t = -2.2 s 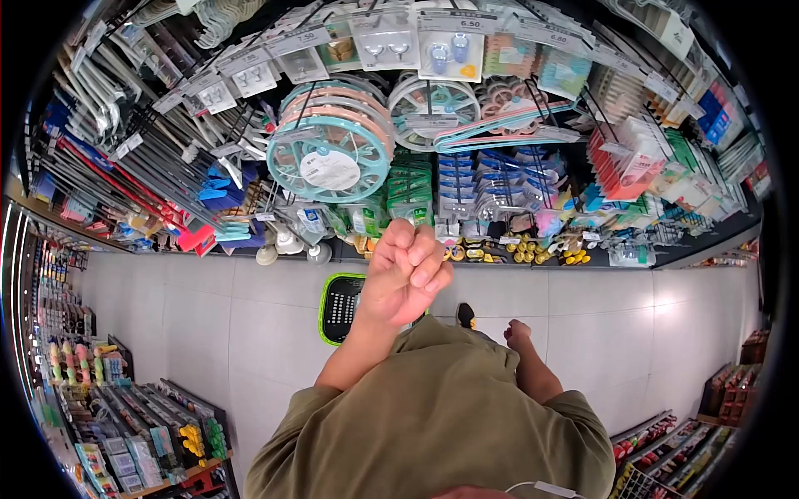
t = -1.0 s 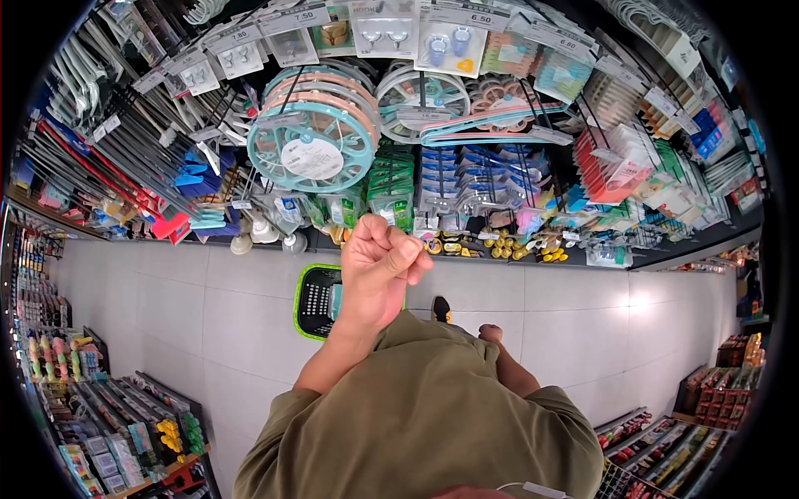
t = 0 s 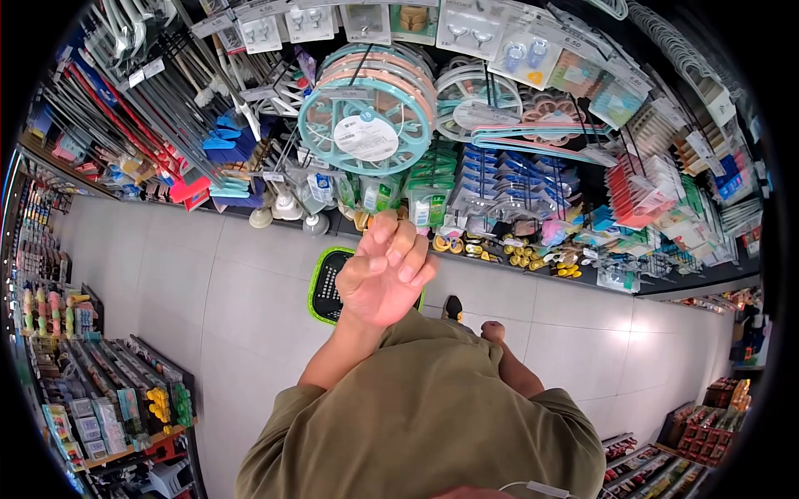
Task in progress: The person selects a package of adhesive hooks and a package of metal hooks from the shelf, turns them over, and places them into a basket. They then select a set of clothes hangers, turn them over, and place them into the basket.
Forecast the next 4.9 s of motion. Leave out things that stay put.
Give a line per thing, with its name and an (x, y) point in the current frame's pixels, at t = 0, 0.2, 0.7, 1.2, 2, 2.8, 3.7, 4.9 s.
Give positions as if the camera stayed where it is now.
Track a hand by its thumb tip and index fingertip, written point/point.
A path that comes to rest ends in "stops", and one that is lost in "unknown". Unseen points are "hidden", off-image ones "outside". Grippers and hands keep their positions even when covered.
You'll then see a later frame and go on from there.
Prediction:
left hand: (377, 265)/(379, 240) (339, 280)/(340, 254) (327, 281)/(323, 259) (422, 215)/(403, 201) (448, 191)/(429, 180) (341, 246)/(318, 233) (353, 229)/(340, 223) (369, 230)/(358, 223)
right hand: (485, 323)/(481, 327) (475, 328)/(472, 331) (481, 345)/(480, 348) (480, 291)/(480, 289) (483, 302)/(481, 301) (455, 292)/(454, 293) (369, 224)/(366, 222) (379, 226)/(383, 228)

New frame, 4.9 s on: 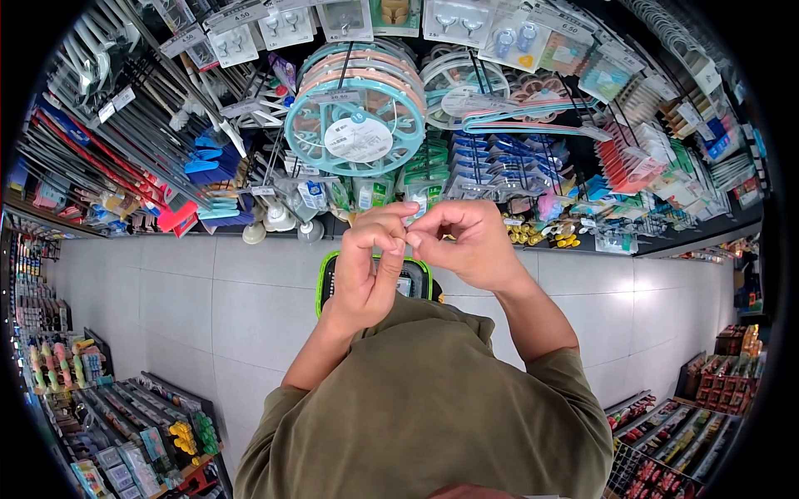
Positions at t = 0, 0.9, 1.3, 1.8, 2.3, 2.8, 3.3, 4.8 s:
right hand: (412, 240)/(415, 242) (417, 247)/(413, 245) (420, 255)/(421, 252) (419, 254)/(418, 252) (419, 252)/(419, 253) (419, 250)/(417, 250) (425, 246)/(423, 244) (420, 251)/(419, 245)

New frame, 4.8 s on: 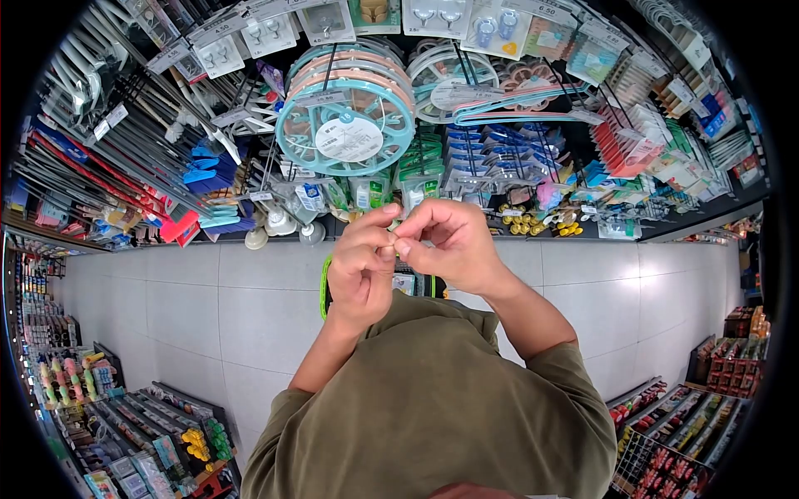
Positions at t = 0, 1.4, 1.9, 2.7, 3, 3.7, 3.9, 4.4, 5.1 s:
left hand: (396, 246)/(382, 257) (399, 252)/(377, 258) (402, 247)/(385, 250) (363, 249)/(362, 240) (355, 255)/(354, 244) (359, 254)/(348, 255) (354, 277)/(343, 276) (378, 264)/(371, 259) (362, 266)/(365, 276)
right hand: (402, 245)/(400, 238) (408, 251)/(410, 248) (413, 245)/(417, 243) (398, 265)/(399, 260) (395, 277)/(395, 267) (456, 235)/(456, 234) (470, 250)/(470, 252) (505, 184)/(504, 185) (509, 43)/(518, 40)

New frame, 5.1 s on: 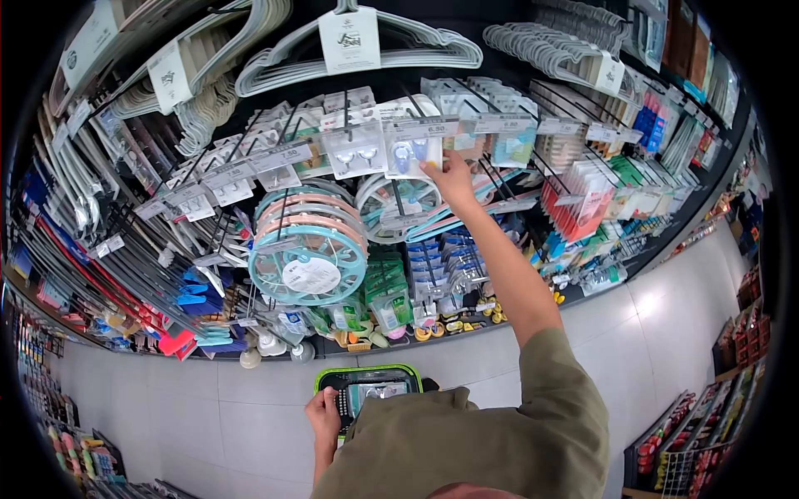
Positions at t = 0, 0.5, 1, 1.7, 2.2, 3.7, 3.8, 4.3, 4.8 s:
white pack of blue adhesive hooks: (413, 150) (425, 173) (366, 298) (278, 382) (248, 398) (225, 392) (226, 390) (221, 394) (199, 423)
left hand: (328, 388)/(334, 394) (323, 388)/(330, 395) (315, 360)/(326, 348) (268, 390)/(278, 379) (245, 403)/(255, 392) (252, 405)/(253, 391) (253, 403)/(253, 389) (234, 407)/(237, 392) (246, 426)/(228, 411)
right hand: (423, 164)/(435, 155) (452, 192)/(446, 182) (393, 319)/(388, 296) (318, 388)/(311, 371) (299, 390)/(294, 380) (279, 387)/(268, 373) (280, 384)/(270, 371) (277, 382)/(264, 373) (261, 426)/(236, 402)

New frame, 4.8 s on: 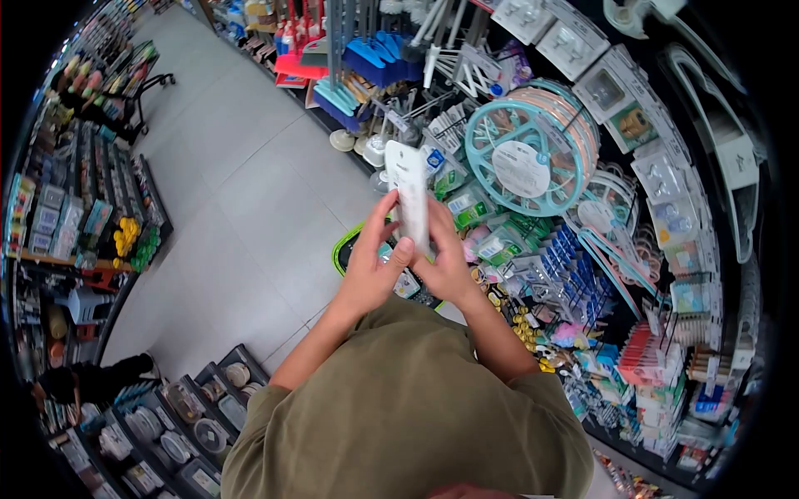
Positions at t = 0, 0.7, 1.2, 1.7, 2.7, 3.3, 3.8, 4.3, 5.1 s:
white pack of blue adhesive hooks: (408, 197) (363, 231) (406, 287) (392, 281) stops
left hand: (407, 238)/(393, 198) (329, 238)/(334, 238) (335, 297)/(338, 301) (337, 302)/(340, 306) (406, 251)/(407, 247) (443, 267)/(445, 261) (450, 266)/(452, 259) (432, 268)/(434, 262) (357, 239)/(357, 234)
right hand: (410, 249)/(413, 201) (387, 237)/(382, 234) (409, 284)/(408, 282) (399, 277)/(399, 279) (479, 324)/(485, 324) (512, 315)/(517, 318) (523, 312)/(526, 314) (623, 308)/(622, 313) (676, 252)/(680, 251)

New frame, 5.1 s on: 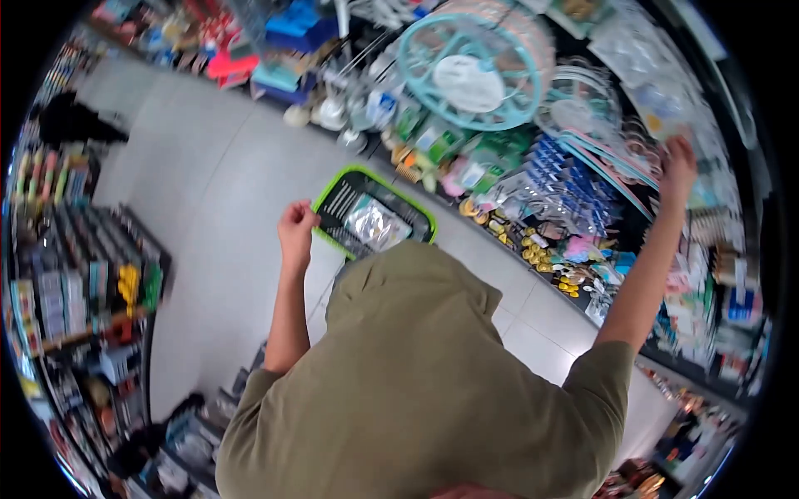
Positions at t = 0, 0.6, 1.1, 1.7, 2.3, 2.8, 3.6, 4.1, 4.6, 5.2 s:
left hand: (310, 208)/(311, 203) (285, 245)/(282, 239) (291, 241)/(285, 231) (292, 243)/(291, 236) (293, 246)/(292, 240) (297, 247)/(293, 237) (309, 230)/(306, 222) (308, 238)/(303, 229) (302, 241)/(299, 234) (296, 257)/(291, 249)
right hand: (673, 139)/(676, 137) (668, 112)/(670, 118) (675, 121)/(676, 120) (681, 133)/(682, 129) (682, 136)/(682, 135) (679, 138)/(676, 133) (678, 116)/(676, 117) (653, 97)/(666, 100) (569, 23)/(589, 26) outside

